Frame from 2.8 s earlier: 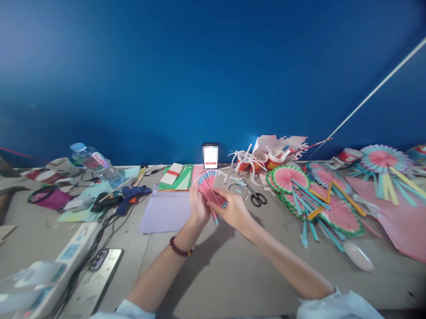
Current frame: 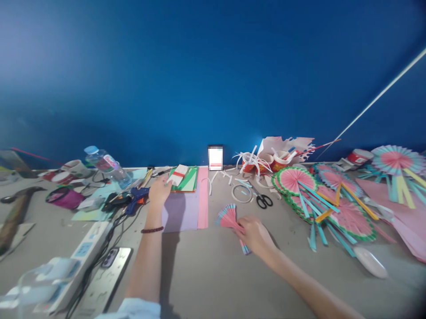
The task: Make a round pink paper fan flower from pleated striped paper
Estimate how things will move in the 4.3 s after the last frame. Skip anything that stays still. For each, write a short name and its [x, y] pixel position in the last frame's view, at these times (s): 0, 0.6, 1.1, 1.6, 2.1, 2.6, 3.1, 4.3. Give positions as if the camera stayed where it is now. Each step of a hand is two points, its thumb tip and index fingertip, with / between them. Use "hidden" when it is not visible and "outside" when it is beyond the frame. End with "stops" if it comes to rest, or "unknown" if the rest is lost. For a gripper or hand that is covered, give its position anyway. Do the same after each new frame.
white card wound with red thread: [178, 175] [188, 167] [222, 175] [230, 180] [229, 183] [237, 205] [207, 171] [200, 173]
left hand: [172, 181]/[170, 178] [183, 179]/[180, 169] [215, 191]/[214, 170] [226, 199]/[224, 173] [226, 186]/[226, 181] [229, 203]/[234, 193] [205, 176]/[196, 169] [196, 177]/[192, 169]
right hand: [238, 226]/[237, 232] [233, 212]/[232, 210] [241, 180]/[246, 165] [240, 183]/[238, 178] [243, 181]/[239, 184] [255, 175]/[250, 176] [246, 196]/[239, 201] [263, 183]/[258, 183]

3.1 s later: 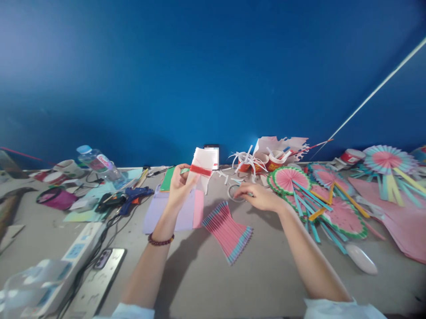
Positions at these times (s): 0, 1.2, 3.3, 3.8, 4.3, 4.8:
white card wound with red thread: [201, 170] [193, 172] hidden [208, 195] [206, 190] [202, 188]
left hand: [200, 175]/[191, 168] [190, 176]/[187, 169] unknown
right hand: [241, 195]/[234, 200] [257, 182]/[253, 183] [244, 180]/[242, 188] [233, 188]/[230, 196] [255, 184]/[254, 186] [261, 200]/[265, 205]

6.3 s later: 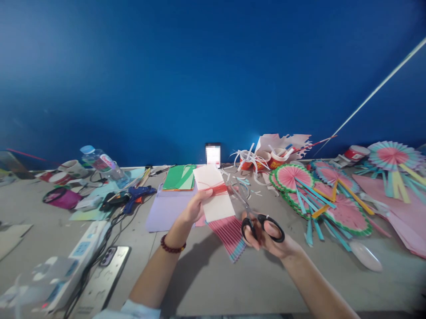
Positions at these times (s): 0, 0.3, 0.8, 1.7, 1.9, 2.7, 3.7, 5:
pink pleated paper with blue edges: [230, 235] [230, 235] [230, 235] [230, 235] [230, 235] [230, 235] [230, 235] [232, 209]
white card wound with red thread: [214, 192] [214, 192] [215, 191] [207, 188] [207, 188] [199, 183] [179, 179] [180, 182]
black-handled scissors: [254, 220] [252, 220] [252, 221] [262, 201] [262, 201] [263, 204] stops
cut piece of red thread: hidden hidden hidden hidden hidden [227, 198] [247, 185] [248, 186]
left hand: [213, 191]/[227, 187] [213, 190]/[228, 188] [214, 191]/[231, 190] [205, 187]/[224, 185] [205, 188]/[223, 188] [199, 178]/[219, 178] [185, 178]/[171, 177] [226, 211]/[227, 208]
right hand: [267, 225]/[251, 231] [258, 229]/[246, 229] [256, 231]/[248, 231] [263, 204]/[269, 206] [262, 206]/[267, 204] [227, 197]/[226, 203] [251, 182]/[246, 187] [253, 183]/[249, 189]

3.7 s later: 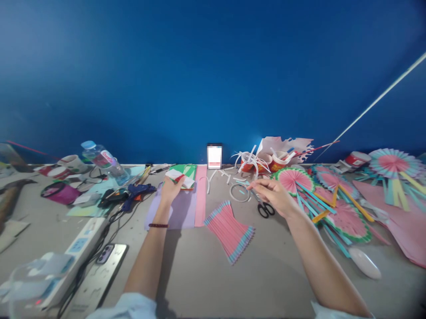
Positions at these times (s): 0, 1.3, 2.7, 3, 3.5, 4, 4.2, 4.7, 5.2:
pink pleated paper with blue edges: [230, 231] [232, 210] [237, 200] [236, 197] [236, 198] [235, 198] [235, 199] [235, 194] [234, 193]
cut piece of red thread: [248, 187] [249, 188] [238, 191] [238, 192] [238, 196] [236, 198] [236, 198] [236, 192] [236, 188]
left hand: [185, 178]/[171, 176] [226, 212]/[227, 210] unknown
right hand: [252, 184]/[247, 189] [255, 184]/[250, 190] [240, 192]/[231, 194] [240, 192]/[233, 193] [242, 195]/[240, 201] [238, 194]/[240, 203] [238, 193]/[240, 203] [238, 190]/[239, 200] [239, 189]/[238, 198]

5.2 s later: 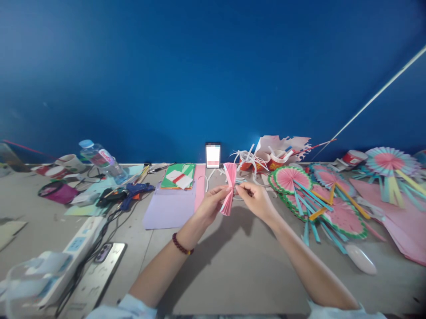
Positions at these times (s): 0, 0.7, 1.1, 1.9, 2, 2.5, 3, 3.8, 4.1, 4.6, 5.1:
pink pleated paper with blue edges: [230, 189] [226, 188] [227, 189] [246, 214] [246, 213] [237, 208] [229, 195] [228, 191] [234, 200] [242, 222] [248, 223]
cut piece of red thread: [234, 186] [230, 188] [229, 190] [241, 207] [241, 207] [237, 203] [231, 199] [231, 193] [233, 201] [239, 216] [241, 219]
left hand: [231, 188]/[232, 190] [227, 187]/[227, 190] [229, 189]/[227, 192] [238, 216]/[242, 218] [237, 214]/[240, 214] [239, 210]/[239, 202] [231, 196]/[229, 188] [228, 192]/[228, 183] [234, 205]/[235, 188] [238, 225]/[242, 202] [242, 225]/[245, 194]
right hand: [237, 187]/[236, 196] [235, 188]/[235, 196] [235, 194]/[234, 199] [245, 197]/[247, 201] [243, 198]/[246, 202] [241, 201]/[243, 205] [239, 202]/[236, 208] [237, 197]/[237, 202] [241, 197]/[240, 198] [241, 198]/[241, 201] [239, 200]/[237, 201]

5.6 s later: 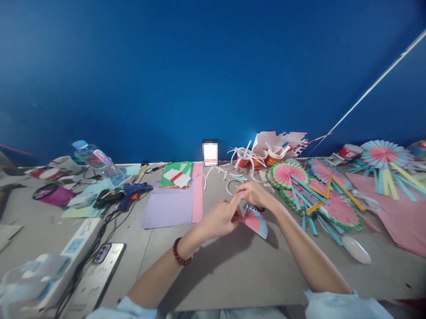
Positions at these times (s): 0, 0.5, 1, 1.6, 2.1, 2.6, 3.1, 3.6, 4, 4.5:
pink pleated paper with blue edges: [250, 220] [244, 209] [230, 208] [226, 193] [224, 186] [225, 185] [243, 209] [248, 225] [243, 211] [234, 201]
cut piece of red thread: [238, 209] [237, 203] [233, 199] [227, 195] [227, 188] [227, 187] [241, 209] [243, 222] [238, 207] [234, 198]
left hand: [238, 220]/[249, 195] [239, 212]/[237, 195] [240, 208]/[236, 203] [227, 195]/[227, 192] [223, 187]/[217, 186] [223, 186]/[216, 184] [240, 211]/[236, 191] [242, 222]/[239, 219] [237, 210]/[233, 207] [233, 201]/[231, 197]

